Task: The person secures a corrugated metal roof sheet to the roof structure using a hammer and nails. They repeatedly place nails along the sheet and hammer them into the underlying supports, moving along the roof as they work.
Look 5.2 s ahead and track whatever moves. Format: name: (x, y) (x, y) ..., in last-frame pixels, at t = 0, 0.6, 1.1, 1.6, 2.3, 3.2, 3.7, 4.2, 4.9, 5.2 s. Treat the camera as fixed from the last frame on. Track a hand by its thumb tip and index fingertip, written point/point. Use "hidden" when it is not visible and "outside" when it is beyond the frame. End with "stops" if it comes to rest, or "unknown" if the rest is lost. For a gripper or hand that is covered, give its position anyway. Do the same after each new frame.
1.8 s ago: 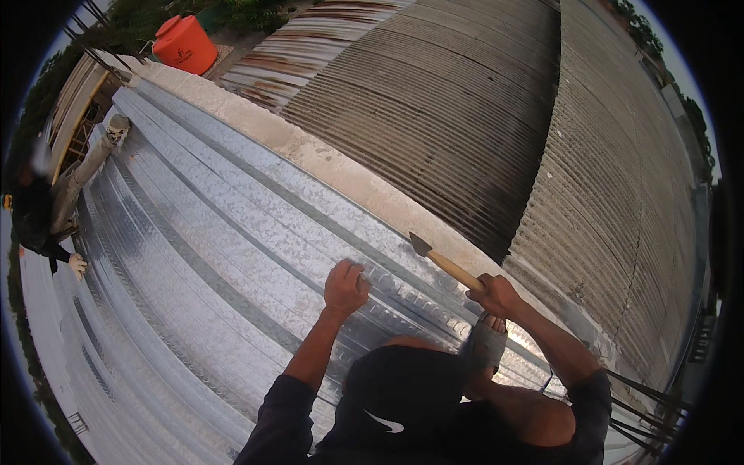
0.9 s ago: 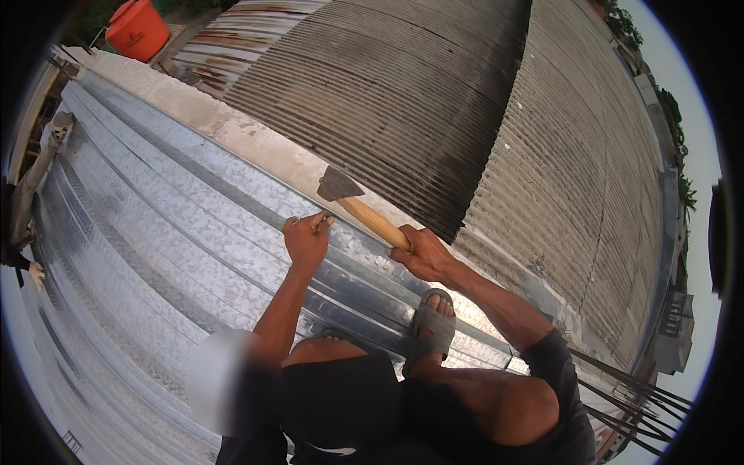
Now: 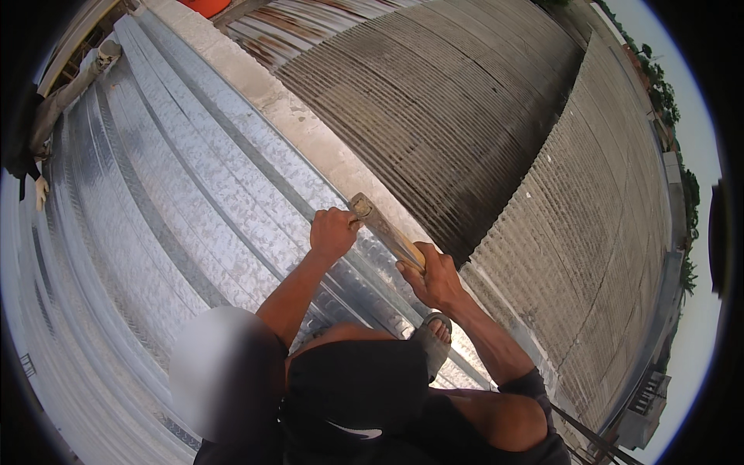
wooden-handled hatchet hammer: (392, 238) (423, 262) (399, 260) (414, 282) (400, 252) (402, 265) (411, 280) (402, 258) (411, 254) (439, 251)
steel nail: (355, 221) (371, 236) (365, 234) (375, 236) (367, 234) (372, 236) (377, 236) (370, 233) hidden hidden
left hand: (356, 222)/(353, 221) (369, 240)/(371, 236) (359, 235)/(368, 233) (367, 240)/(371, 236) (362, 233)/(364, 230) (369, 241)/(371, 235) (366, 237)/(371, 234) (368, 235)/(372, 232) (352, 280)/(351, 258) (349, 285)/(349, 256)
right hand: (398, 266)/(411, 248) (429, 287)/(436, 270) (407, 282)/(417, 262) (407, 283)/(417, 265) (407, 279)/(419, 266) (409, 284)/(419, 264) (410, 284)/(418, 265) (409, 277)/(420, 263) (418, 275)/(424, 256) (441, 269)/(448, 259)

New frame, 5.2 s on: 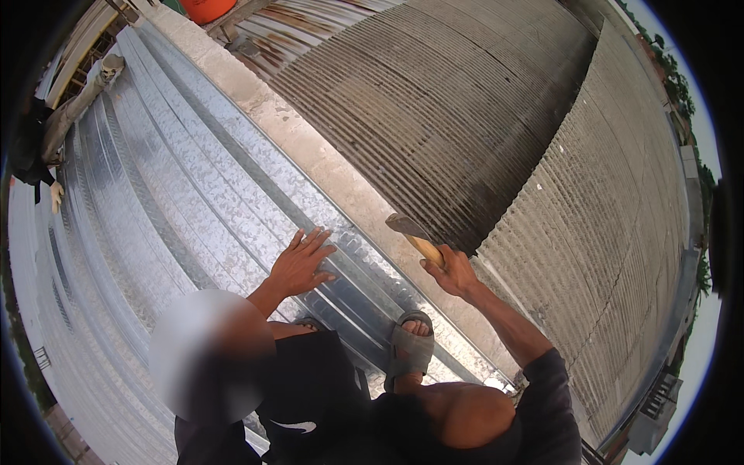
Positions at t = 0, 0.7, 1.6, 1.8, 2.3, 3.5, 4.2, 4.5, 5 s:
wooden-handled hatchet hammer: (423, 244) (397, 231) (393, 237) (373, 219) (380, 218) (373, 212) (469, 249) (357, 223) (371, 233)
left hand: (332, 276)/(333, 248) (300, 258)/(251, 250) (301, 258)/(253, 250) (302, 259)/(254, 251) (300, 254)/(251, 246) (301, 259)/(253, 251) (302, 259)/(253, 250) (302, 258)/(252, 248) (305, 260)/(251, 242)
right hand: (423, 262)/(434, 253) (405, 249)/(414, 235) (395, 253)/(405, 239) (389, 240)/(402, 229) (396, 239)/(410, 230) (384, 240)/(396, 229) (390, 257)/(395, 242) (372, 243)/(387, 234) (386, 250)/(400, 240)

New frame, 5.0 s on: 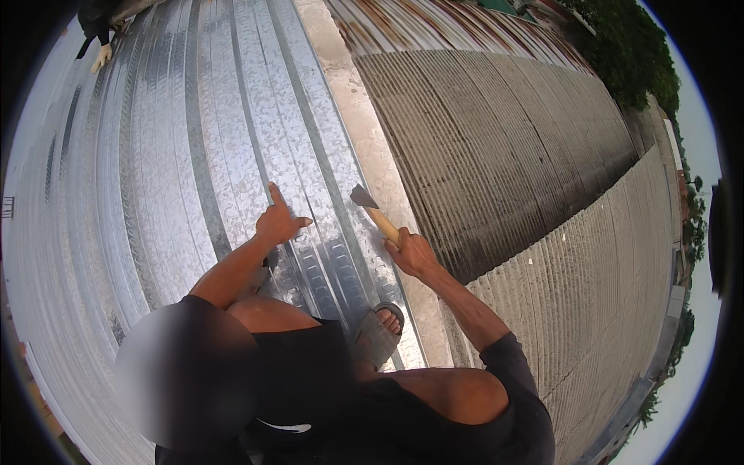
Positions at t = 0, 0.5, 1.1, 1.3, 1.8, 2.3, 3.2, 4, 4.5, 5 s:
wooden-handled hatchet hammer: (381, 221) (389, 225) (388, 221) (464, 173) (413, 235) (407, 230) (383, 216) (494, 203) (458, 182) (442, 166)
right hand: (388, 241)/(403, 239) (390, 243)/(405, 244) (388, 239)/(403, 241) (432, 199)/(437, 199) (402, 233)/(401, 246) (392, 235)/(393, 248) (387, 238)/(402, 236) (413, 214)/(422, 206) (411, 210)/(417, 204) (408, 202)/(417, 202)

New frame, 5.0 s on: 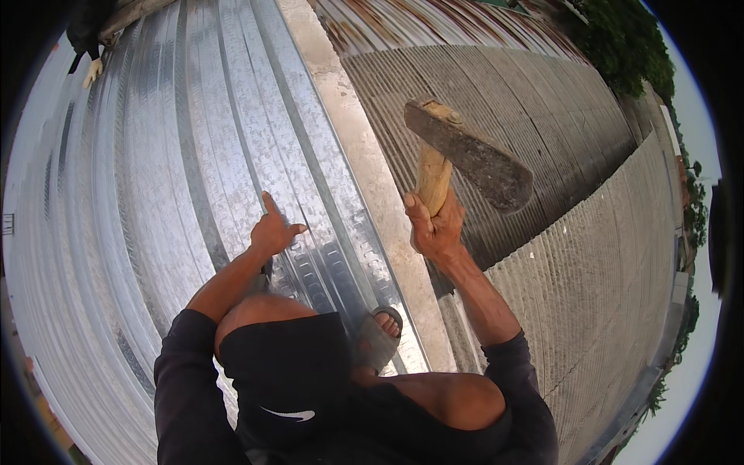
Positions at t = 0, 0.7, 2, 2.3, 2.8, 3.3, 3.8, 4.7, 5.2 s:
wooden-handled hatchet hammer: (437, 169) (402, 229) (381, 221) (388, 230) (398, 226) (427, 231) (496, 358) outside hidden
left hand: (302, 229)/(260, 194) (306, 227)/(262, 192) (308, 230)/(267, 195) (302, 227)/(260, 192) (305, 230)/(263, 196) (303, 230)/(268, 193) (204, 262)/(196, 242) unknown
right hand: (403, 207)/(413, 206) (394, 242)/(406, 239) (384, 243)/(401, 242) (376, 246)/(392, 237) (377, 239)/(389, 225) (425, 252)/(443, 255) (492, 377)/(500, 380) unknown

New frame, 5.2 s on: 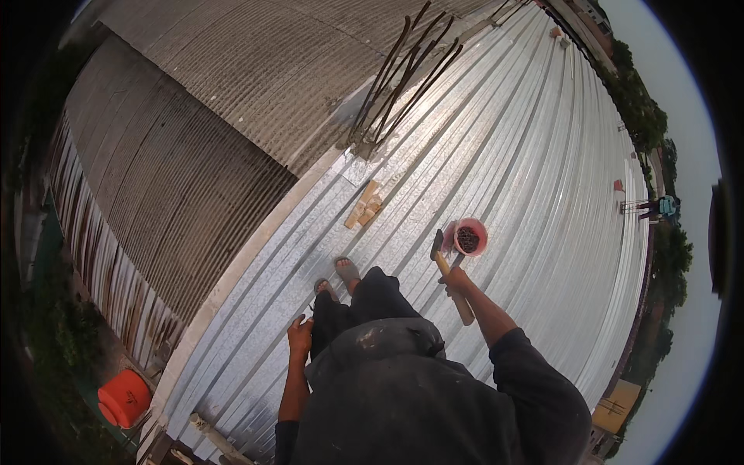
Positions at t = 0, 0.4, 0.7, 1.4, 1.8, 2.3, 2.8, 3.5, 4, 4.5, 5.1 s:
wooden-handled hatchet hammer: (448, 273) (427, 348) (427, 367) (481, 289) (468, 288) (472, 287) (470, 284) (473, 281) (471, 286) (492, 302) (428, 282)
few steel nails: hidden hidden hidden hidden hidden (453, 240) (447, 235) (451, 237) (468, 240) (481, 269) (343, 394)
left hand: (307, 320)/(300, 317) (247, 306)/(246, 311) (293, 270)/(289, 270) (460, 240)/(455, 239) (450, 243)/(446, 240) (454, 238)/(450, 240) (449, 237)/(448, 237) (452, 242)/(450, 241) (467, 238)/(465, 241) (477, 259)/(475, 263) (340, 391)/(334, 387)
right hand: (436, 280)/(444, 284) (420, 360)/(423, 364) (422, 373)/(422, 378) (478, 288)/(474, 292) (468, 284)/(464, 289) (472, 282)/(467, 286) (471, 280)/(466, 285) (474, 278)/(470, 282) (469, 284)/(466, 288) (486, 299)/(485, 301) (424, 288)/(426, 287)

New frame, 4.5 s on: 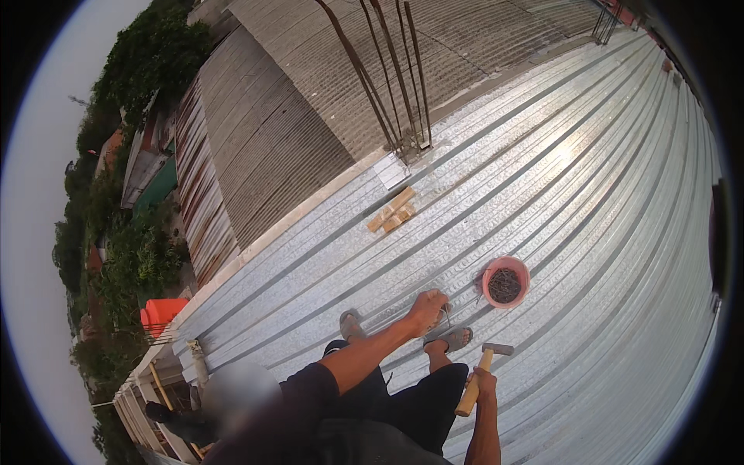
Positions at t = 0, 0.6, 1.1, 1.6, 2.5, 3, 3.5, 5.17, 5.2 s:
wooden-handled hatchet hammer: (480, 374) (377, 303) (317, 297) (304, 289) (185, 334) (168, 366) (177, 348) (223, 313) (224, 312)
few steel nails: (446, 315) (261, 369) (276, 410) (280, 405) (191, 389) (162, 373) (172, 357) (195, 323) (195, 323)
left hand: (445, 298)/(442, 303) (259, 364)/(258, 359) (274, 410)/(273, 402) (279, 410)/(277, 403) (191, 390)/(190, 386) (164, 378)/(161, 374) (173, 360)/(171, 356) (198, 325)/(200, 324) (197, 324)/(200, 323)
right hand: (473, 367)/(473, 368) (369, 308)/(376, 309) (318, 308)/(325, 305) (306, 300)/(310, 292) (188, 343)/(190, 339) (168, 373)/(172, 369) (176, 356)/(180, 354) (226, 322)/(228, 314) (226, 321)/(229, 314)

